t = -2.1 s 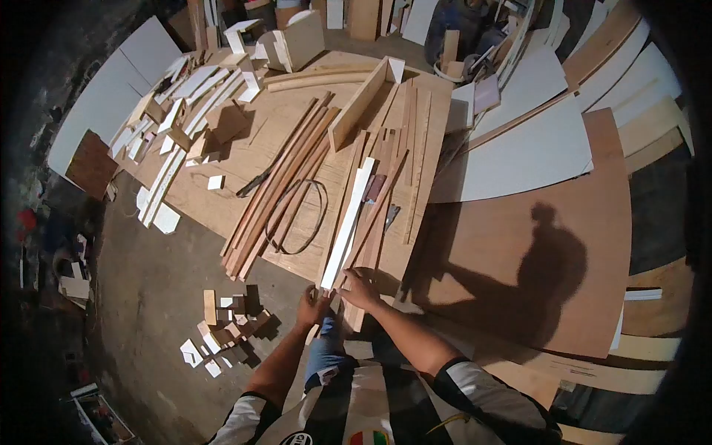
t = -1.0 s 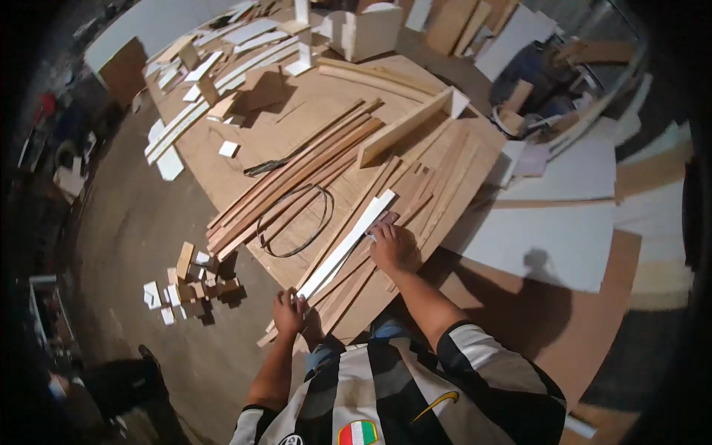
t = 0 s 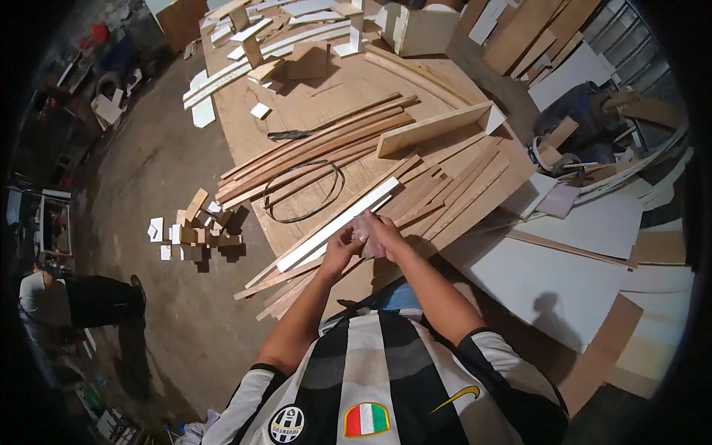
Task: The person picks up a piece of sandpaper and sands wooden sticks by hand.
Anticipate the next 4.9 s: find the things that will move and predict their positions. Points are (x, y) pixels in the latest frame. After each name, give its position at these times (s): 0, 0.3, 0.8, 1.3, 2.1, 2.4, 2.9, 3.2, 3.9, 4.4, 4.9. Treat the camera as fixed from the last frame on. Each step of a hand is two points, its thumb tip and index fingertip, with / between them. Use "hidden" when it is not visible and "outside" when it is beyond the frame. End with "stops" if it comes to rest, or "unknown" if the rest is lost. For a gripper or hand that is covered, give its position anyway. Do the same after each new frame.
maroon sandpaper sheet: (368, 236) (378, 219) (418, 182) (382, 183) (368, 180) (369, 182) (375, 199) (378, 201) (376, 202) (364, 175) (353, 167)
left hand: (365, 237)/(361, 225) (366, 223)/(357, 219) (376, 209)/(367, 208) (376, 200)/(375, 199) (351, 203)/(350, 205) (345, 204)/(349, 206) (352, 210)/(359, 221) (356, 212)/(371, 216) (352, 207)/(354, 221) (349, 208)/(343, 211) (320, 182)/(311, 160)
right hand: (367, 210)/(358, 221) (375, 216)/(372, 210) (414, 188)/(405, 184) (375, 220)/(364, 198) (361, 217)/(355, 202) (362, 223)/(355, 194) (371, 220)/(365, 203) (376, 224)/(370, 205) (368, 215)/(374, 213) (362, 197)/(373, 199) (354, 190)/(364, 192)

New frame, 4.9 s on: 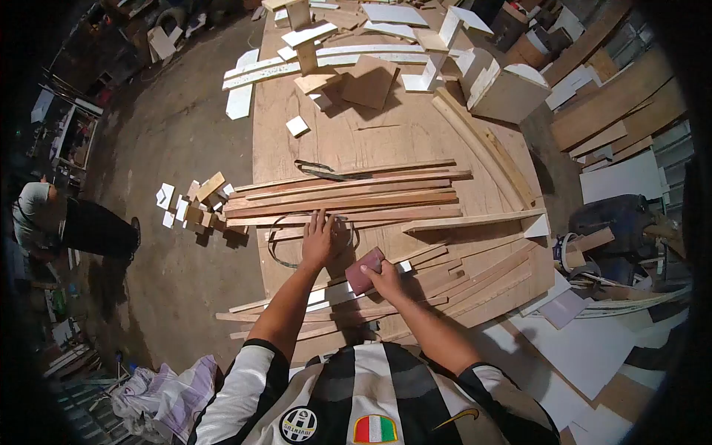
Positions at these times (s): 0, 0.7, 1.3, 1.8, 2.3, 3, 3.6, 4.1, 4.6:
maroon sandpaper sheet: (364, 271) (363, 269) (368, 271) (374, 274) (377, 274) (362, 289) (341, 308) (364, 257) (364, 250)
long thin wooden stick: (344, 218) (343, 227) (343, 227) (347, 232) (373, 193) (370, 238) (343, 209) (356, 235) (330, 267)
black band loop: (310, 241) (313, 259) stops
left hand: (332, 239)/(331, 214) (341, 261)/(335, 257) (316, 247)/(312, 243) (317, 244)/(318, 236) (329, 250)/(330, 248) (345, 301)/(347, 286) (319, 320)/(313, 296) (292, 342)/(286, 333) (271, 344)/(274, 346)
right hand: (362, 268)/(372, 268) (361, 265)/(370, 265) (364, 266)/(373, 257) (370, 269)/(381, 266) (373, 265)/(380, 258) (353, 295)/(359, 272) (329, 295)/(329, 270) (366, 230)/(362, 222) (355, 231)/(363, 219)

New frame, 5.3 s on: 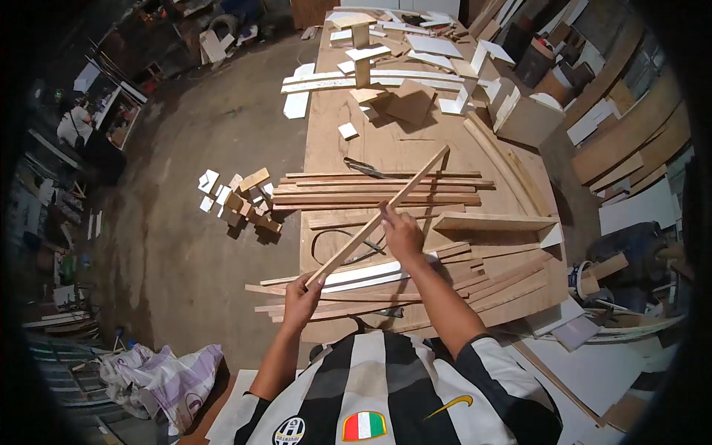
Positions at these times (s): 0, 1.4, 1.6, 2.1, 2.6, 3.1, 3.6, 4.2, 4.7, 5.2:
maroon sandpaper sheet: (387, 217) (368, 231) (342, 250) (355, 240) (429, 232) (461, 283) (483, 277) (461, 274) (481, 271) (499, 257)
long thin wooden stick: (380, 216) (376, 219) (373, 221) (375, 223) (434, 218) (470, 262) (492, 259) (483, 264) (477, 266) (497, 262)
left hand: (322, 279)/(324, 275) (315, 280)/(317, 273) (310, 283)/(311, 280) (302, 283)/(305, 279) (298, 283)/(306, 279) (357, 290)/(359, 285) (406, 283)/(405, 282) (415, 290)/(409, 286) (416, 288)/(410, 286) (427, 284)/(422, 284)
right hand: (382, 225)/(384, 209) (367, 240)/(368, 222) (344, 263)/(343, 245) (357, 249)/(358, 231) (424, 242)/(437, 222) (461, 279)/(474, 267) (484, 271)/(492, 259) (464, 284)/(469, 268) (481, 269)/(487, 258) (499, 264)/(502, 250)

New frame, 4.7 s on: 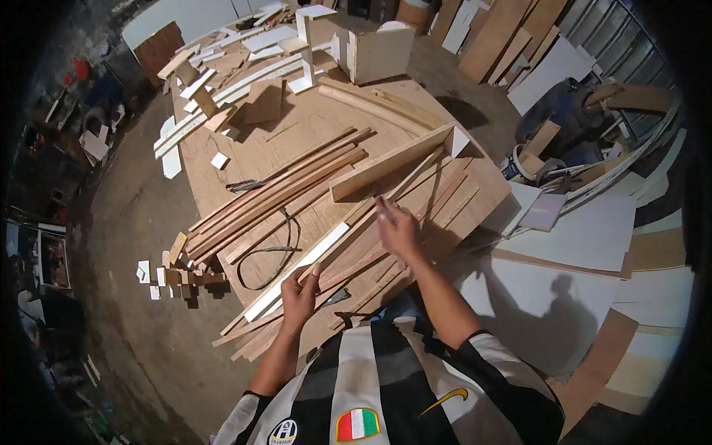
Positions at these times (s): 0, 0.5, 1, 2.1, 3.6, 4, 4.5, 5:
maroon sandpaper sheet: (384, 217) (391, 195) (400, 185) (410, 189) (386, 239) (386, 238) (410, 200) (422, 189)
long thin wooden stick: (369, 216) (388, 201) (400, 191) (399, 185) (412, 202) (411, 200) (417, 187) (425, 178)
left hand: (318, 270)/(317, 269) (321, 261)/(319, 263) (327, 258)/(324, 262) (317, 248)/(321, 246) (348, 262)/(370, 243) (343, 266)/(355, 239) (329, 261)/(348, 220) (382, 220)/(371, 204)
right hand: (382, 215)/(383, 202) (394, 201)/(391, 186) (409, 194)/(401, 180) (410, 186)/(405, 170) (394, 253)/(393, 223) (394, 246)/(393, 214) (413, 202)/(410, 180) (425, 195)/(421, 168)

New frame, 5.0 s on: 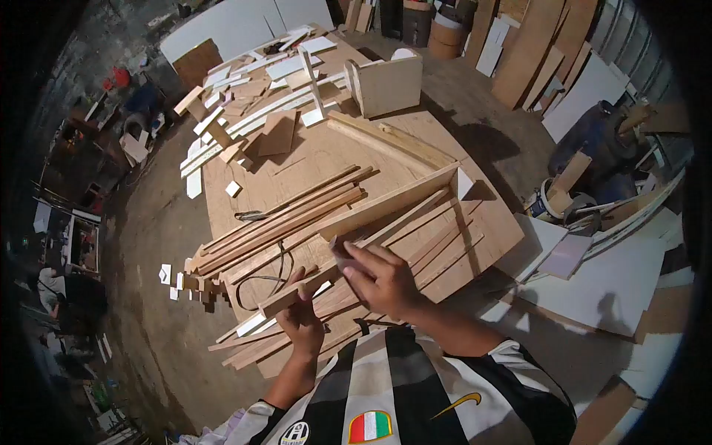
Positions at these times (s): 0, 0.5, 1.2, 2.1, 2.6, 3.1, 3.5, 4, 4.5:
maroon sandpaper sheet: (349, 264) (359, 249) (387, 238) (416, 223) (406, 231) (412, 228) (415, 236) (429, 242) (417, 240)
long thin wooden stick: (360, 249) (360, 245) (360, 243) (367, 235) (357, 238) (359, 240) (345, 260) (335, 268) (338, 259)
left hand: (301, 289)/(299, 272) (305, 284)/(298, 272) (307, 280)/(306, 268) (330, 257)/(335, 245) (315, 256)/(318, 244) (339, 240)/(341, 234) (318, 272)/(321, 260) (326, 265)/(332, 252) (319, 255)/(326, 249)
right hand: (352, 269)/(352, 241) (361, 260)/(360, 234) (385, 236)/(385, 216) (413, 213)/(417, 202) (404, 227)/(402, 211) (413, 216)/(413, 206) (412, 233)/(411, 217) (417, 236)/(415, 224) (416, 230)/(414, 219)

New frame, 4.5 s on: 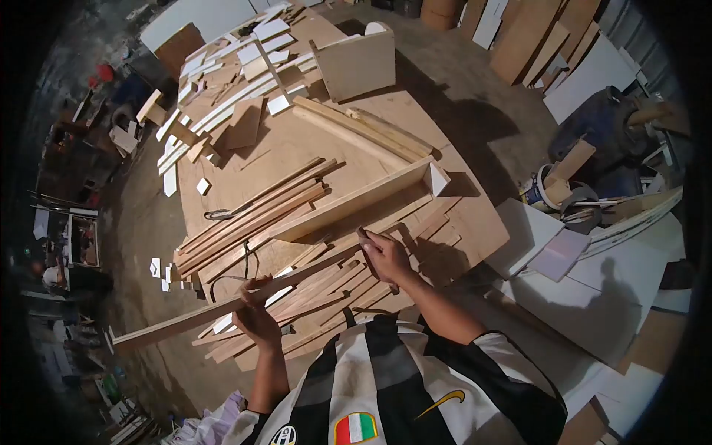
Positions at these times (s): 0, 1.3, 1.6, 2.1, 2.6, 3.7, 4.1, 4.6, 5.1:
maroon sandpaper sheet: (370, 254) (345, 259) (336, 264) (355, 262) (341, 268) (354, 255) (364, 251) (372, 249) (375, 250)
long thin wooden stick: (261, 293) (250, 294) (249, 295) (249, 296) (247, 299) (247, 289) (249, 286) (250, 280) (249, 276)
left hand: (239, 292)/(253, 280) (245, 287)/(256, 278) (245, 292)/(257, 279) (247, 291)/(261, 283) (253, 291)/(264, 279) (247, 283)/(247, 275) (243, 282)/(244, 280) (239, 277)/(237, 278) (236, 277)/(228, 267)
right hand: (369, 243)/(368, 228) (344, 255)/(346, 238) (338, 260)/(334, 241) (347, 252)/(349, 234) (338, 265)/(342, 245) (351, 251)/(354, 233) (360, 244)/(364, 229) (368, 239)/(372, 226) (374, 240)/(377, 226)

